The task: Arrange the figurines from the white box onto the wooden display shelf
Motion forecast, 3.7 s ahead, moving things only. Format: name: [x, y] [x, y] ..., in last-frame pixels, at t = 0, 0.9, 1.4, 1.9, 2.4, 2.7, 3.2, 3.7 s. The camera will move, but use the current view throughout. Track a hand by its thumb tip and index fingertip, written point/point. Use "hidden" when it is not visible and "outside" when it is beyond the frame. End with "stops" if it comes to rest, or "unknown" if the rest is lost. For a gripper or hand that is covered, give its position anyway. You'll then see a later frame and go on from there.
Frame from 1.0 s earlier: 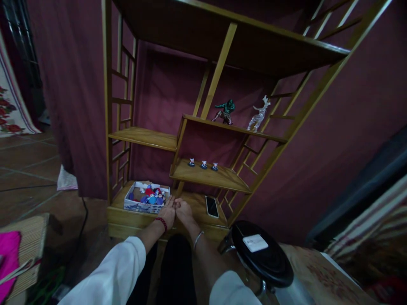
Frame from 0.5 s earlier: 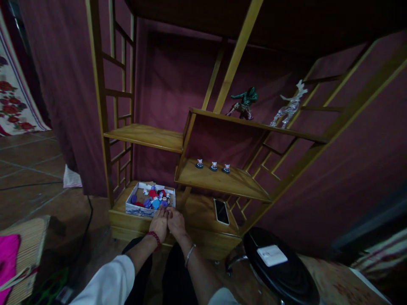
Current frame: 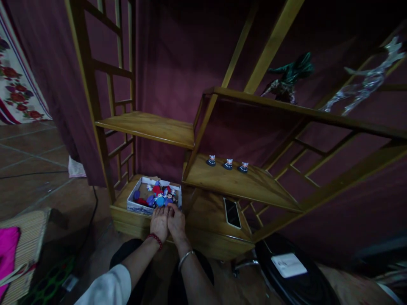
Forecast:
left hand: [167, 215]/[170, 209] [169, 202]/[168, 202] [166, 200]/[164, 201] [163, 200]/[163, 197] [161, 197]/[161, 195] stops
right hand: [172, 209]/[166, 205] [172, 201]/[167, 199] [169, 200]/[166, 197] [169, 201]/[167, 197] [168, 201]/[166, 197] [168, 201]/[165, 198] [167, 203]/[165, 201] [171, 198]/[168, 195]

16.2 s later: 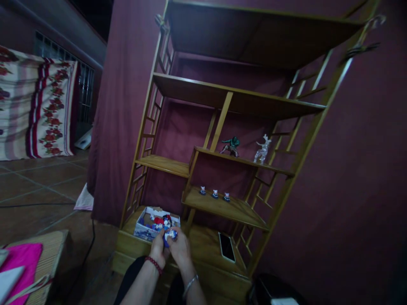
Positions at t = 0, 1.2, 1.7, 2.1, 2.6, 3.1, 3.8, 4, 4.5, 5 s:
white and purple figurine with purple base: [170, 236] [191, 238] [188, 229] [181, 233] [175, 233] stops
left hand: [166, 230]/[169, 230] [179, 233]/[184, 229] [174, 228]/[176, 226] [171, 231]/[172, 230] [169, 227]/[172, 225] [167, 230]/[173, 222] [169, 227]/[172, 224] [169, 228]/[172, 225] [168, 229]/[172, 226] [168, 230]/[171, 230]
right hand: [171, 238]/[169, 231] [193, 243]/[193, 229] [190, 234]/[191, 225] [185, 234]/[187, 228] [178, 234]/[179, 228] stops

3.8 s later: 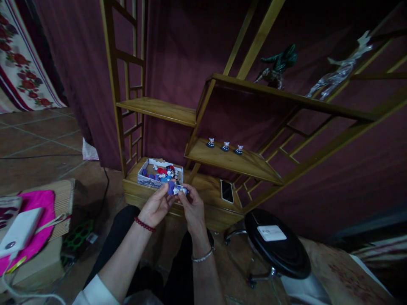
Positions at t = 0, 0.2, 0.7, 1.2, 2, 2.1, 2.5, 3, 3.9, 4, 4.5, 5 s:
white and purple figurine with purple base: [177, 189] [178, 189] [178, 191] [179, 191] [181, 192] [181, 192] [180, 192] [184, 190] [183, 194] [184, 194] [184, 196] [181, 199]
left hand: [169, 185]/[173, 181] [169, 186]/[173, 182] [169, 187]/[174, 184] [168, 189]/[172, 188] [171, 190]/[175, 189] [171, 190]/[174, 189] [171, 189]/[174, 190] [174, 188]/[177, 189] [175, 190]/[176, 192] [174, 190]/[177, 192] [175, 191]/[177, 194] [174, 194]/[177, 196]
right hand: [181, 192]/[182, 186] [181, 192]/[182, 186] [182, 192]/[184, 187] [183, 193]/[184, 186] [183, 193]/[185, 186] [183, 193]/[185, 186] [183, 194]/[184, 185] [185, 192]/[187, 185] [184, 197]/[186, 189] [184, 197]/[186, 189] [184, 198]/[187, 191] [183, 202]/[183, 193]

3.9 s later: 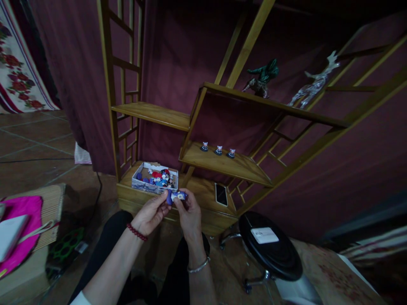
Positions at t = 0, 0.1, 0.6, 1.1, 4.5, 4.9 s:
white and purple figurine with purple base: [177, 197] [177, 197] [177, 198] [175, 202] hidden [178, 207]

